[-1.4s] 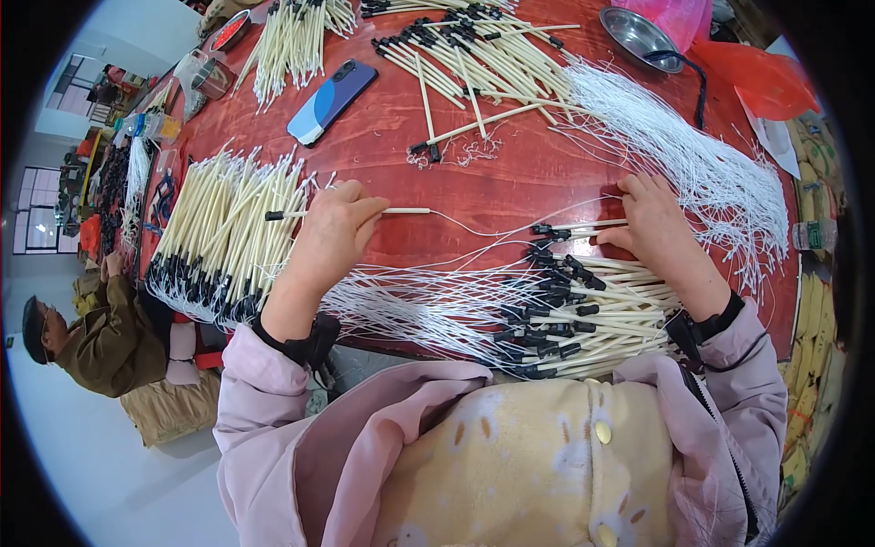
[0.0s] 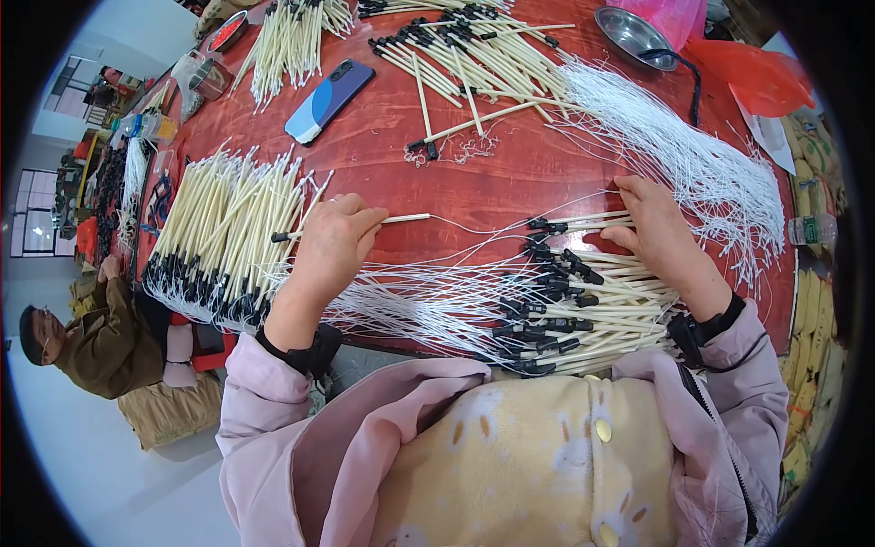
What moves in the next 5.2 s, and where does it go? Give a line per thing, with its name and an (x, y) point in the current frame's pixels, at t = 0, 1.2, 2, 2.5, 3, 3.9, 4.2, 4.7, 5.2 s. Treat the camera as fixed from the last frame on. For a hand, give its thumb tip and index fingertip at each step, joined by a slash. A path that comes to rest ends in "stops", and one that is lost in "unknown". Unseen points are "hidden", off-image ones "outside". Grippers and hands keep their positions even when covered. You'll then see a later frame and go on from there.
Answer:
cream stick with black tip: (351, 226) (351, 226) (400, 210) (551, 185) (550, 187) (551, 189) (548, 188) (557, 187) (552, 195)
thin white string: (517, 226) (522, 200) (526, 198) hidden hidden hidden hidden hidden hidden
left hand: (375, 228)/(384, 215) (424, 208)/(419, 199) (451, 201)/(449, 191) (568, 198)/(567, 184) (555, 199)/(555, 184) (594, 194)/(596, 187) (575, 188)/(578, 178) (579, 189)/(577, 179) (592, 202)/(593, 194)
right hand: (612, 235)/(623, 188) (623, 227)/(625, 187) (604, 262)/(609, 197) (622, 223)/(626, 168) (635, 194)/(626, 161) (623, 238)/(626, 187) (633, 215)/(635, 163) (646, 207)/(648, 194) (645, 225)/(648, 212)

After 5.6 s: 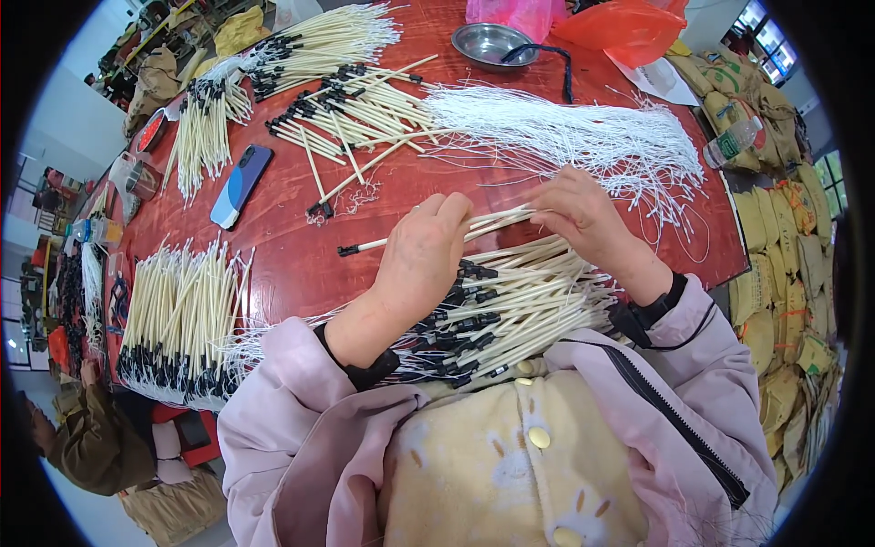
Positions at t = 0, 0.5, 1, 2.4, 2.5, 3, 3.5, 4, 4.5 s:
cream stick with black tip: (435, 228) (441, 229) (454, 221) (450, 233) (452, 232) (453, 232) (455, 232) (462, 241) (534, 276)
thin white string: hidden hidden hidden hidden hidden hidden (532, 227) (462, 241) (396, 295)
left hand: (464, 224)/(463, 215) (483, 232)/(487, 220) (498, 229)/(503, 220) (497, 237)/(502, 225) (496, 237)/(501, 225) (497, 240)/(508, 225) (509, 245)/(518, 223) (364, 246)/(365, 235) (172, 333)/(180, 340)
right hand: (536, 221)/(535, 205) (538, 231)/(533, 219) (539, 227)/(535, 213) (543, 240)/(536, 220) (547, 239)/(541, 219) (549, 243)/(545, 234) (541, 234)/(537, 227) (547, 245)/(548, 235) (605, 272)/(608, 258)

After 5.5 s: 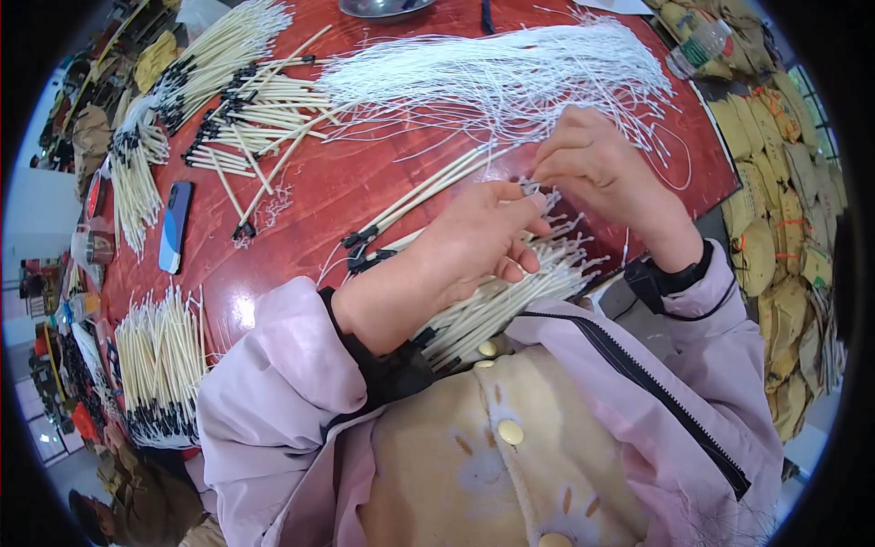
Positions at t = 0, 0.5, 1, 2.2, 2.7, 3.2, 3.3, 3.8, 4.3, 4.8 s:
cream stick with black tip: (227, 189) (227, 189) (227, 189) (160, 211) (221, 301) (224, 297) (225, 296) (327, 224) (337, 227) (343, 221)
thin white string: (530, 185) (371, 191) (362, 200) (359, 207) (357, 212) (358, 211) (359, 212) (323, 223) (313, 246) (299, 256)
left hand: (535, 202)/(538, 213) (310, 227)/(304, 240) (296, 236)/(293, 248) (184, 186)/(184, 175) (248, 281)/(249, 270) (253, 277)/(255, 266) (254, 276)/(255, 265) (360, 215)/(361, 209) (287, 240)/(275, 247) (274, 234)/(275, 248)
right hand: (550, 186)/(545, 178) (474, 164)/(453, 138) (470, 211)/(450, 158) (473, 206)/(459, 165) (471, 206)/(458, 168) (471, 209)/(457, 171) (472, 210)/(457, 171) (439, 223)/(415, 172) (415, 194)/(395, 179) (411, 172)/(408, 169)

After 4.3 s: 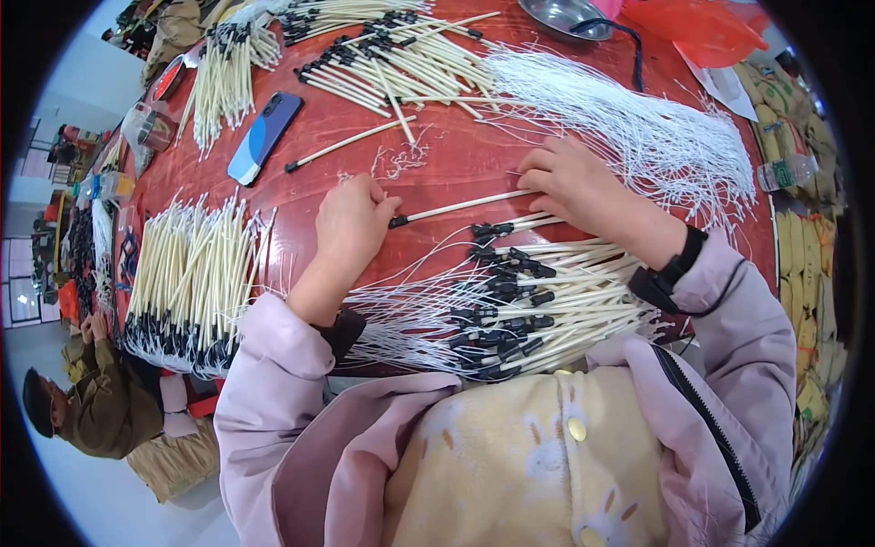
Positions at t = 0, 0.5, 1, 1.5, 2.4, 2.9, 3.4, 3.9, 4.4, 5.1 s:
cream stick with black tip: (462, 206) (470, 203) (548, 209) hidden hidden hidden hidden hidden hidden hidden
cream stick with black tip: (350, 141) (350, 141) (350, 141) (350, 141) (350, 141) (350, 141) (350, 141) (350, 141) (350, 141) (268, 199)
thin white string: hidden hidden hidden hidden (687, 205) (474, 183) (455, 194) stops
left hand: (387, 197)/(369, 199) (378, 186)/(370, 201) (239, 215)/(241, 214) (289, 244)/(282, 227) (672, 222)/(662, 243) (384, 187)/(374, 200) (369, 200)/(360, 212) (367, 206)/(357, 216) (366, 210)/(348, 218) (302, 182)/(301, 177)
right hand: (537, 204)/(524, 183) (543, 183)/(543, 180) (639, 205)/(654, 206) (675, 257)/(681, 247) (698, 203)/(705, 198) (568, 167)/(559, 147) (567, 253)/(552, 188) (576, 250)/(560, 183) (572, 251)/(564, 183) (569, 254)/(566, 181)

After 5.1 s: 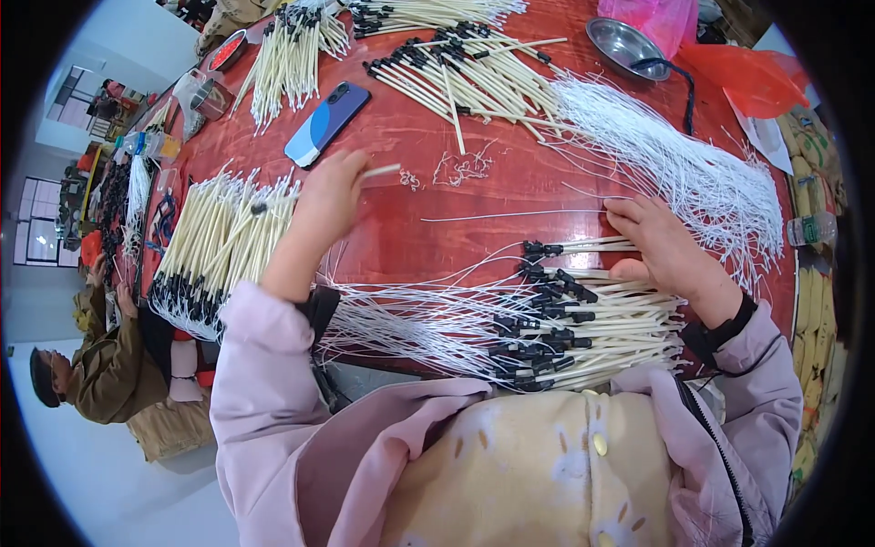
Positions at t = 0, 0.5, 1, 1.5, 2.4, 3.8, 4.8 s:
cream stick with black tip: (328, 185) (343, 232) (357, 230) (508, 209) (557, 195) hidden hidden
thin white string: (513, 213) (511, 214) (517, 211) (498, 205) (460, 181) hidden hidden
thin white string: hidden hidden hidden hidden hidden (705, 251) (531, 214)
left hand: (364, 174)/(364, 169) (377, 226)/(379, 220) (393, 226)/(398, 219) (546, 223)/(548, 210) (216, 188)/(220, 189) (687, 267)/(677, 277) (444, 207)/(434, 217)
right hand: (610, 285)/(614, 215) (608, 284)/(613, 216) (606, 281)/(615, 215) (594, 265)/(595, 207) (637, 205)/(643, 202) (719, 252)/(723, 249) (623, 283)/(619, 224)

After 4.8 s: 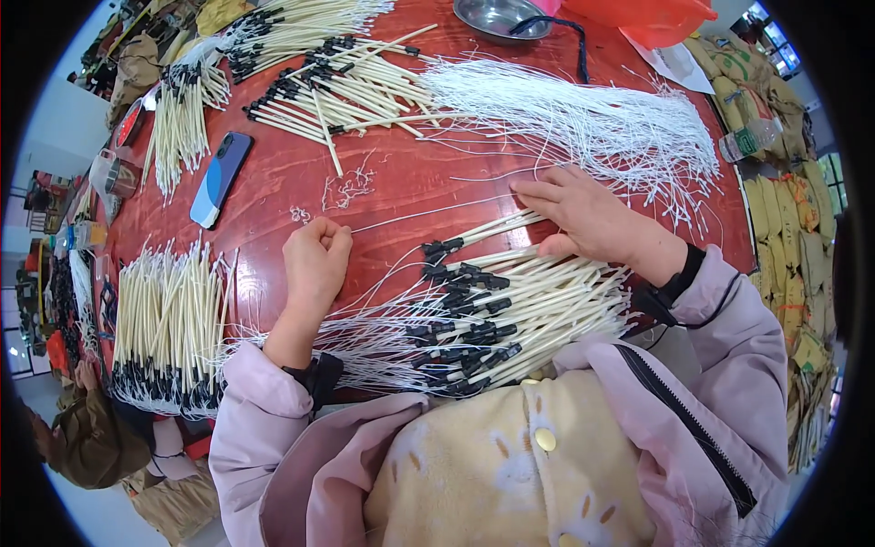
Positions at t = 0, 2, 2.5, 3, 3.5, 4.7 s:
cream stick with black tip: (325, 130) (276, 265) (329, 239) (406, 233) (456, 225) hidden
thin white string: (429, 212) (425, 210) (432, 204) (415, 218) (393, 237) hidden
left hand: (345, 229)/(338, 241) (306, 250)/(308, 242) (364, 227)/(364, 223) (361, 246)/(346, 223) (373, 252)/(366, 238) (345, 256)/(334, 242)
right hand: (545, 254)/(526, 196) (532, 257)/(527, 190) (530, 255)/(527, 192) (518, 218)/(504, 161) (469, 247)/(459, 207) (615, 247)/(613, 192)

